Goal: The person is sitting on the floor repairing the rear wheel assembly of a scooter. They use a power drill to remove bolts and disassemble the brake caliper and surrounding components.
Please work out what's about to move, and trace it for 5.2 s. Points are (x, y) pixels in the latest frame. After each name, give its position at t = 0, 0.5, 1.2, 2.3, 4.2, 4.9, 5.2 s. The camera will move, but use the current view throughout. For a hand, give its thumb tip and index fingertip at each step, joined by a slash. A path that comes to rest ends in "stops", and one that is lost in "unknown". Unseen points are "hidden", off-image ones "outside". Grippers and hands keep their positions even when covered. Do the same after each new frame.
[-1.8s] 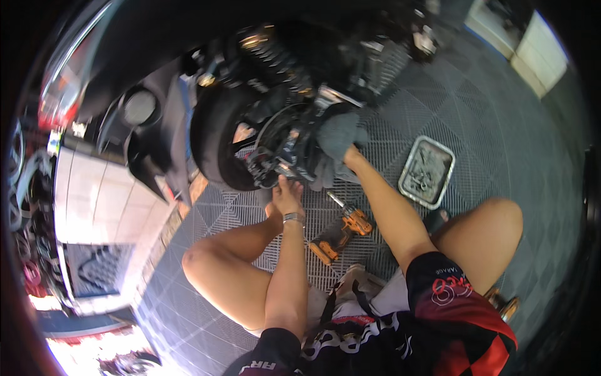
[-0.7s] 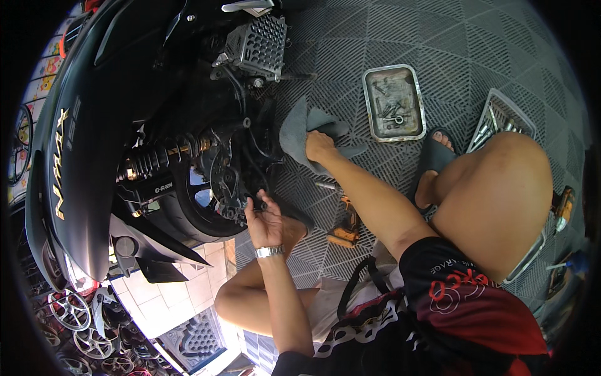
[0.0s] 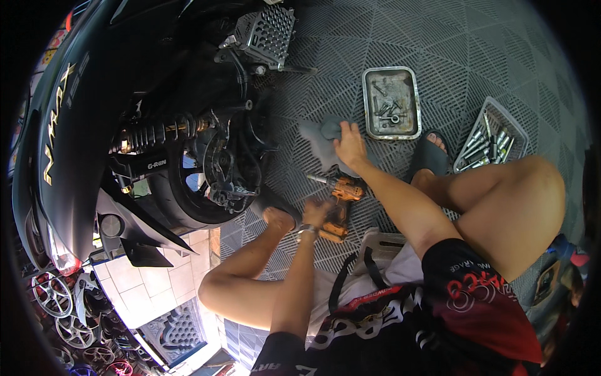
gray cloth rag: (324, 141) (341, 142) stops
orange cordless impact wrench: (342, 202) (343, 199) (326, 259) hidden hidden hidden hidden
left hand: (331, 202)/(317, 200) (351, 210)/(331, 199) (358, 248)/(339, 204) (344, 197)/(339, 188) (366, 202)/(363, 201) (361, 219)/(359, 218) (361, 220)/(357, 218)
right hand: (336, 141)/(344, 124) (334, 166)/(344, 150) (371, 140)/(364, 118) unknown

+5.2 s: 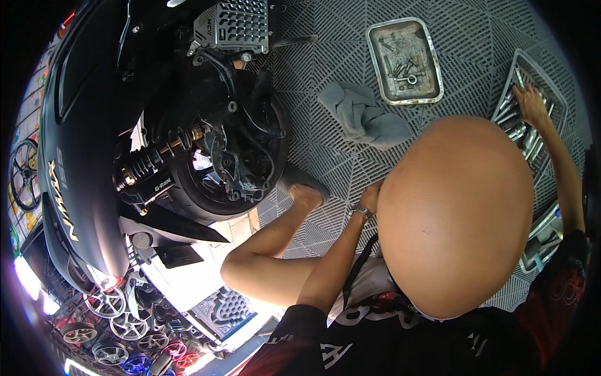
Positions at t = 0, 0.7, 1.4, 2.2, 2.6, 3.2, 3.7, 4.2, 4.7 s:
short chrome socket adapter: hidden hidden hidden (312, 185) (326, 209) (328, 214) (336, 212) (339, 203) hidden
long dark socket bit: hidden hidden hidden (323, 147) (291, 147) (254, 149) (264, 71) (245, 64) (464, 49)
left hand: (389, 190)/(385, 188) (382, 199)/(377, 197) (368, 194)/(365, 185) (321, 190)/(322, 192) (337, 225)/(340, 230) (369, 250)/(370, 255) (377, 254)/(377, 258) (370, 246)/(369, 249) (365, 208)/(362, 209)
right hand: (527, 117)/(517, 86) (522, 123)/(522, 107) (538, 136)/(535, 119) (345, 142)/(345, 136) (283, 148)/(277, 143) (272, 158)/(271, 152) (279, 79)/(279, 72) (262, 66)/(259, 61) (465, 56)/(467, 44)

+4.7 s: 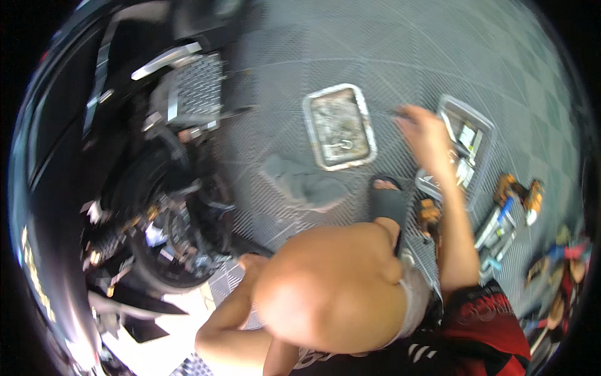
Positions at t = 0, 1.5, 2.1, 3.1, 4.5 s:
orange cordless impact wrench: (429, 221) (521, 311) outside (318, 225) (279, 243)
short chrome socket adapter: hidden (227, 375) outside (249, 201) (232, 224)
long dark socket bit: (399, 116) hidden hidden (218, 203) (216, 222)
left hand: (314, 267)/(311, 267) outside/(228, 366) outside (208, 268)/(209, 267) (210, 255)/(221, 252)
right hand: (401, 122)/(402, 109) (514, 295)/(511, 292) outside/(385, 375) (298, 233)/(296, 219) (264, 246)/(261, 236)

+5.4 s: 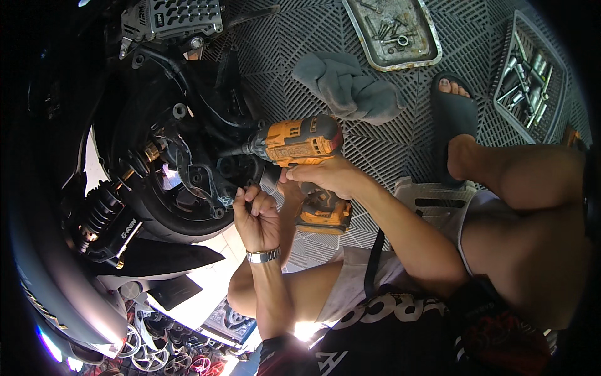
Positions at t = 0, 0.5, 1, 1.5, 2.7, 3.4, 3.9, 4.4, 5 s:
orange cordless impact wrench: (312, 167) (313, 168) (316, 166) (329, 156) (300, 57) (294, 43) (293, 43) (299, 45) (306, 53)
short chrome socket adapter: (248, 149) (250, 147) (255, 144) (263, 135) (215, 38) (210, 30) (210, 29) (209, 29) (215, 37)
long dark socket bit: (231, 152) (232, 153) (235, 152) (235, 149) (192, 50) (188, 43) (188, 42) (187, 47) (191, 55)
left hand: (237, 191)/(244, 194) (236, 191)/(242, 194) (236, 189)/(243, 197) (236, 188)/(244, 196) (241, 191)/(246, 196) (242, 189)/(249, 197) (242, 188)/(248, 197) (243, 186)/(248, 195) (245, 179)/(249, 185)
right hand: (288, 179)/(282, 167) (292, 176)/(288, 168) (296, 172)/(292, 164) (315, 157)/(305, 150) (272, 55)/(268, 54) (259, 34)/(260, 39) (259, 34)/(261, 39) (264, 31)/(266, 34) (275, 35)/(270, 37)

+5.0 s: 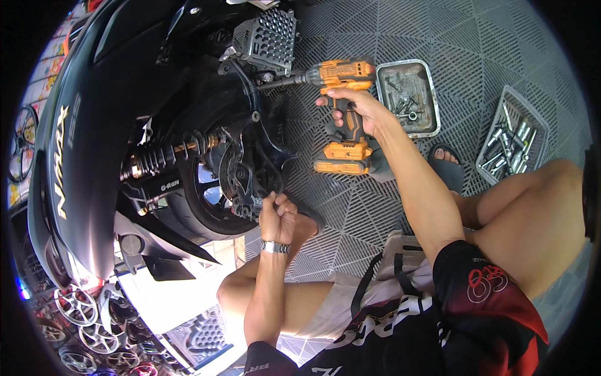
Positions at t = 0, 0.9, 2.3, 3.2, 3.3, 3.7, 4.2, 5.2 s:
orange cordless impact wrench: (345, 111) (399, 194) stops
short chrome socket adapter: (295, 80) (371, 175) stops
long dark socket bit: (272, 85) (355, 173) (352, 178) stops
left hand: (272, 192)/(273, 198) (281, 183)/(282, 186) (273, 196)/(277, 203) (275, 205)/(279, 207) (275, 205)/(278, 207) (278, 202)/(280, 206) (279, 188)/(280, 191) (270, 193)/(273, 196)
right hand: (330, 93)/(324, 93) (394, 192)/(396, 190) (357, 136)/(357, 129) (296, 137)/(294, 134) (296, 137)/(294, 135) (328, 126)/(331, 121) (378, 98)/(384, 87) (260, 161)/(264, 149)

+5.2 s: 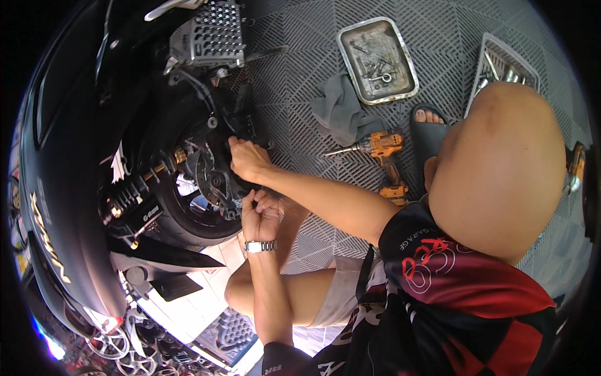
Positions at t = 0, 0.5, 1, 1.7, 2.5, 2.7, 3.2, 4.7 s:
black swingarm bracket: (235, 146) (230, 148) (231, 151) (234, 150) (243, 151) (243, 154) (246, 146) (253, 142)
left hand: (251, 190)/(255, 193) (247, 195)/(250, 201) (248, 195)/(251, 204) (248, 195)/(250, 206) (248, 193)/(250, 204) (250, 193)/(253, 204) (255, 191)/(258, 203) (249, 200)/(252, 207)
right hand: (235, 159)/(237, 145) (233, 156)/(235, 155) (229, 158)/(236, 156) (224, 151)/(235, 154) (246, 141)/(256, 137) (241, 147)/(253, 143) (242, 136)/(261, 139) (261, 113)/(256, 127)

